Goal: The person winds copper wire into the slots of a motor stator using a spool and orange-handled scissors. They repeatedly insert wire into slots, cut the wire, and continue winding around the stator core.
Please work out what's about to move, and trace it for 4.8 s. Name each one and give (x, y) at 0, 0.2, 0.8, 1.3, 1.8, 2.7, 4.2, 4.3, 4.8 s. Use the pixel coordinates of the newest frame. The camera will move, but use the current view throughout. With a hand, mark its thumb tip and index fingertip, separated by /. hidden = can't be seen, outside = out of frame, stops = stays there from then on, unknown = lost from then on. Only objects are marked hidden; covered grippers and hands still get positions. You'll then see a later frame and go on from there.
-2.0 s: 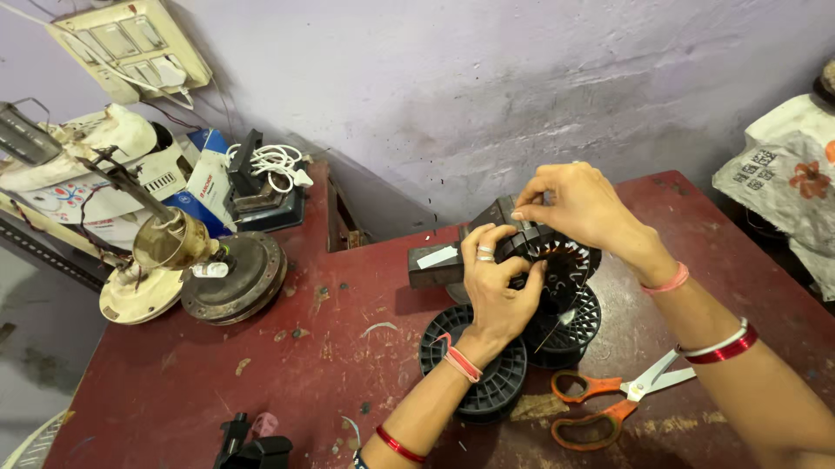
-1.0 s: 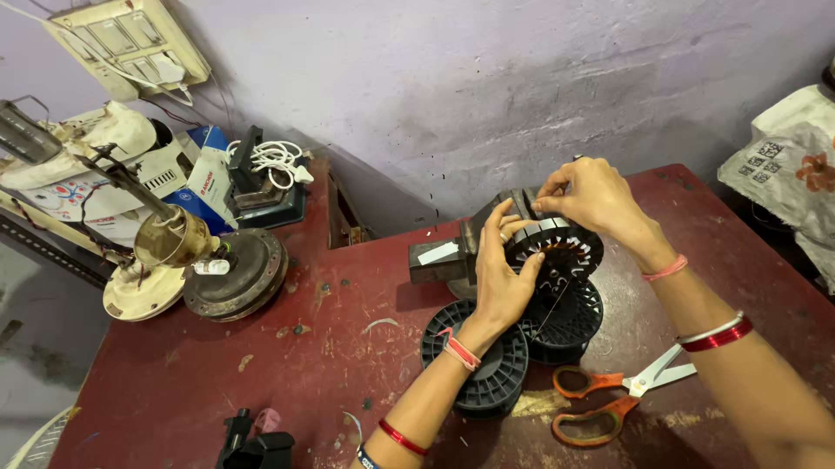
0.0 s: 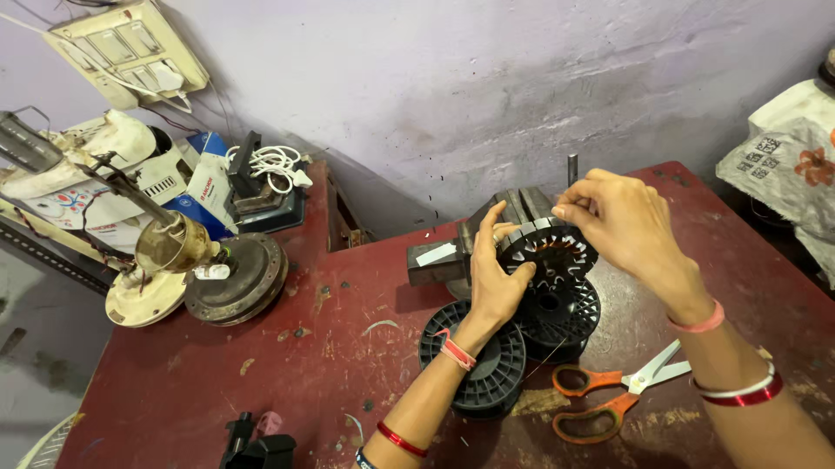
thin copper wire strand: (548, 356) (549, 361) (559, 262) (558, 280) (558, 293) (564, 248) (553, 294) (554, 294) (562, 303)
left hand: (532, 267)/(502, 202) (532, 268)/(504, 201) (532, 266)/(505, 205) (537, 255)/(500, 205) (541, 253)/(511, 214) (547, 263)/(539, 259) (540, 264)/(497, 203) stops
right hand: (558, 211)/(564, 206) (561, 215)/(565, 210) (565, 262)/(569, 255) (567, 287)/(570, 279) (567, 300)/(568, 292) (588, 235)/(591, 229) (535, 207)/(537, 199) (536, 207)/(539, 198) (545, 210)/(550, 204)

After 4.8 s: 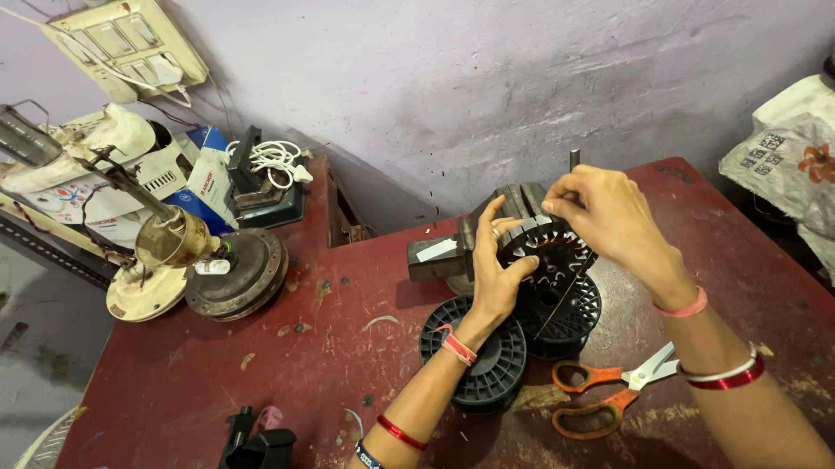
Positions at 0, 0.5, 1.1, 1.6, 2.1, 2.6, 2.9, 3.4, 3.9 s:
black plastic wire spool with radial ribs: (472, 349) (472, 349) (472, 349) (472, 349) (472, 349) (474, 351) (441, 329) (440, 325) (401, 322)
thin copper wire strand: (564, 297) (553, 220) (559, 255) (551, 283) (546, 301) (551, 308) (546, 315) (545, 324) (544, 328)
left hand: (534, 262)/(501, 196) (533, 262)/(507, 198) (526, 261)/(505, 201) (544, 244)/(513, 196) (545, 245)/(516, 209) (480, 300)/(479, 295) (393, 319)/(390, 317) (412, 284)/(411, 269) (361, 322)/(349, 327)
right hand: (548, 204)/(552, 198) (560, 215)/(562, 211) (565, 254)/(568, 246) (558, 288)/(560, 281) (553, 306)/(557, 301) (560, 317)/(561, 312) (554, 323)/(555, 320) (551, 331)/(552, 326) (551, 334)/(553, 334)

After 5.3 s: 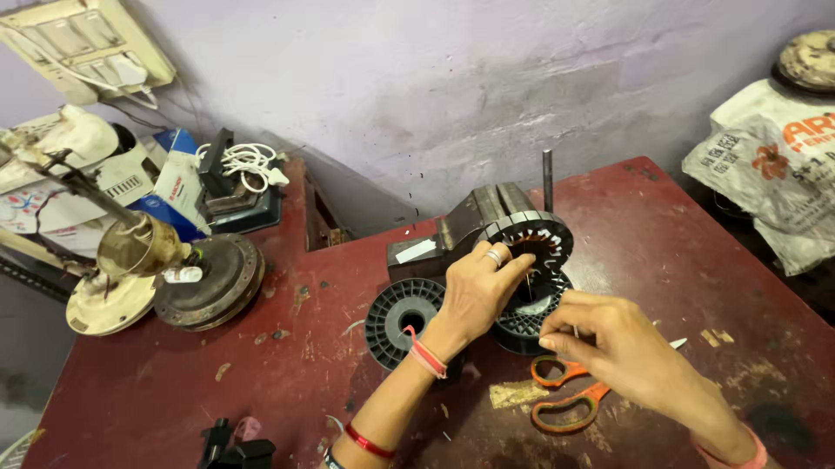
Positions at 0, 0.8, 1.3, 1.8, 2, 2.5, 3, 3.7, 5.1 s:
thin copper wire strand: (534, 306) (512, 243) (506, 248) (500, 211) (502, 210) (493, 302) (513, 299) (500, 346) (526, 275)
left hand: (527, 273)/(531, 255) (518, 272)/(515, 264) (518, 275)/(520, 262) (503, 265)/(485, 245) (505, 269)/(469, 208) (491, 258)/(479, 196) (496, 266)/(481, 196) (498, 268)/(481, 197) (517, 244)/(484, 196)
right hand: (543, 343)/(547, 330) (501, 207)/(506, 201) (486, 215)/(491, 205) (503, 204)/(507, 195) (504, 204)/(507, 194) (507, 201)/(511, 194) (517, 199)/(525, 196) (526, 220)/(534, 216) (533, 278)/(535, 271)

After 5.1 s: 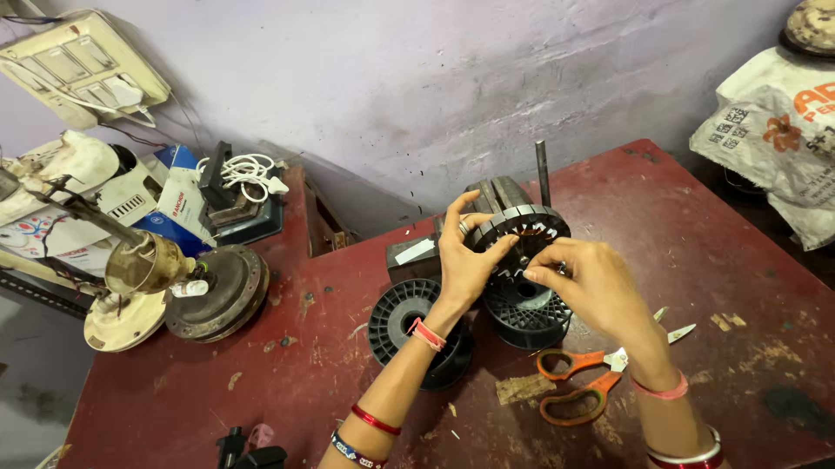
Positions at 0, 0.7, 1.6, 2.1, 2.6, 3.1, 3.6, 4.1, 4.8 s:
thin copper wire strand: (524, 271) (525, 283) (539, 282) (540, 281) (541, 282) (546, 275) (525, 344) (553, 334) (566, 319)
left hand: (514, 240)/(478, 193) (512, 241)/(483, 203) (533, 264)/(524, 253) (532, 259)/(523, 249) (530, 259)/(523, 250) (528, 264)/(519, 258) (506, 266)/(503, 254) (435, 290)/(434, 279) (368, 349)/(344, 337)
right hand: (532, 274)/(534, 267) (532, 287)/(536, 278) (545, 282)/(549, 275) (550, 282)/(552, 274) (544, 283)/(552, 277) (560, 283)/(563, 274) (575, 297)/(576, 297) (573, 308)/(575, 311) (579, 314)/(579, 315)

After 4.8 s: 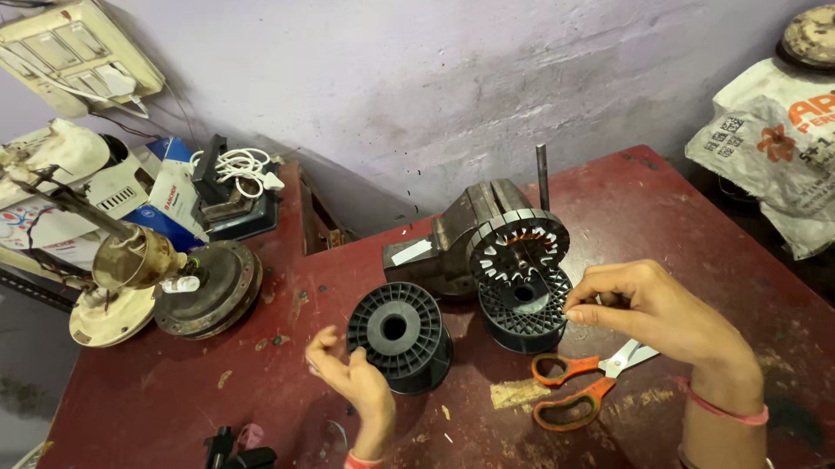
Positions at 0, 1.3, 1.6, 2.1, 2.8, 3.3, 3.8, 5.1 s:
black plastic wire spool with radial ribs: (398, 334) (426, 337) stops
thin copper wire strand: (562, 320) (533, 292) (540, 318) (516, 229) (496, 231) (502, 219) (499, 208) (513, 201)
left hand: (363, 345)/(340, 333) (486, 309)/(496, 273) (525, 278)/(529, 257) (514, 275)/(515, 259) (514, 288)/(521, 257) (506, 286)/(514, 242) (476, 255)/(477, 237) (482, 224)/(470, 183)
right hand: (575, 316)/(575, 316) (550, 321)/(550, 317) (547, 338)/(545, 326) (522, 200)/(519, 191) (482, 203)/(483, 192) (501, 202)/(503, 192) (504, 203)/(505, 192) (518, 196)/(525, 187)

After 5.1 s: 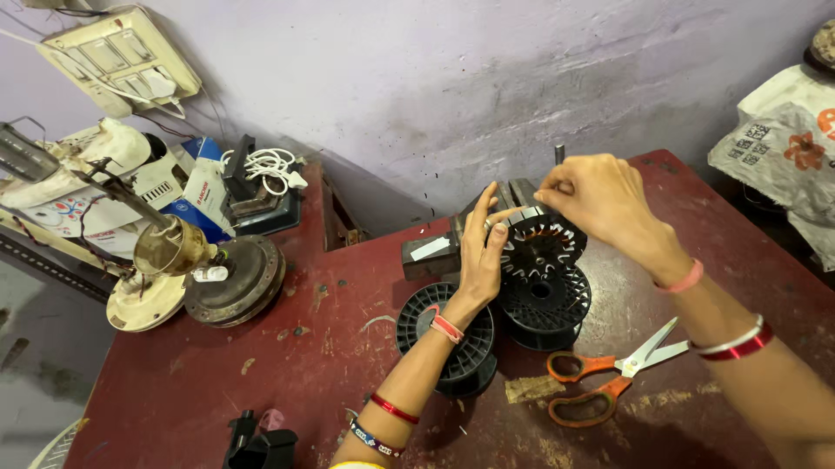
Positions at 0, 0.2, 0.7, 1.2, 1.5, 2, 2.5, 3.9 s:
thin copper wire strand: (535, 201) (538, 209) (542, 231) (553, 257) (552, 266) (553, 275) (556, 276) (521, 225)
left hand: (504, 222)/(492, 183) (503, 226)/(490, 181) (504, 224)/(503, 192) (523, 239)/(499, 203) (523, 240)/(497, 193) (535, 243)/(508, 198) (536, 248)/(513, 198) (537, 255)/(530, 254)
right hand: (540, 196)/(547, 187) (544, 206)/(547, 196) (552, 231)/(553, 222) (561, 260)/(563, 249) (563, 271)/(562, 260) (562, 281)/(562, 271) (565, 283)/(566, 272) (514, 192)/(518, 182)

